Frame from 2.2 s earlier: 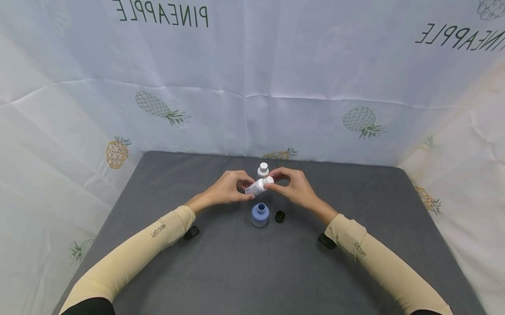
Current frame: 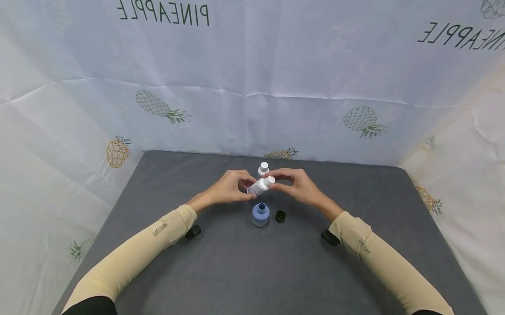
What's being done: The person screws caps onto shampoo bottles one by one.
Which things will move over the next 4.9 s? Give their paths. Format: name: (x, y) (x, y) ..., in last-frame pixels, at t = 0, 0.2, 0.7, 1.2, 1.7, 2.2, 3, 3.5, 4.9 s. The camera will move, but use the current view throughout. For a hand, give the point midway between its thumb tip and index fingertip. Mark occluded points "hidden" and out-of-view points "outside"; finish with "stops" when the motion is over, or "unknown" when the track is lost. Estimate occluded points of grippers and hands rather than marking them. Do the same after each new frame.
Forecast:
right hand: (268, 183) (269, 182) (268, 182) (268, 183) (266, 183) (267, 185) (267, 184) (269, 183) (279, 185)

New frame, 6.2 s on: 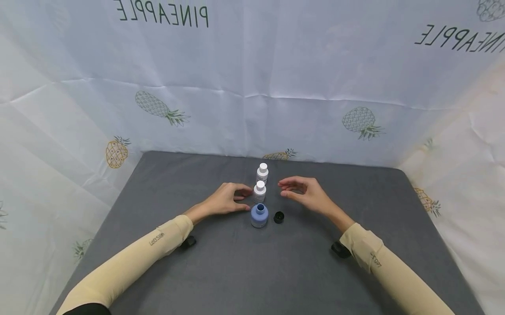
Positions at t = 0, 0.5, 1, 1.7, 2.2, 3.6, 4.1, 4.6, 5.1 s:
black bottle cap: (279, 217) (279, 217) (279, 217) (279, 217) (279, 216) (271, 203) (265, 200) stops
left hand: (251, 202) (251, 216) (258, 220) (258, 223) (250, 220) stops
right hand: (281, 191) (282, 197) (283, 208) (280, 219) (278, 219) (270, 208) (264, 203) stops

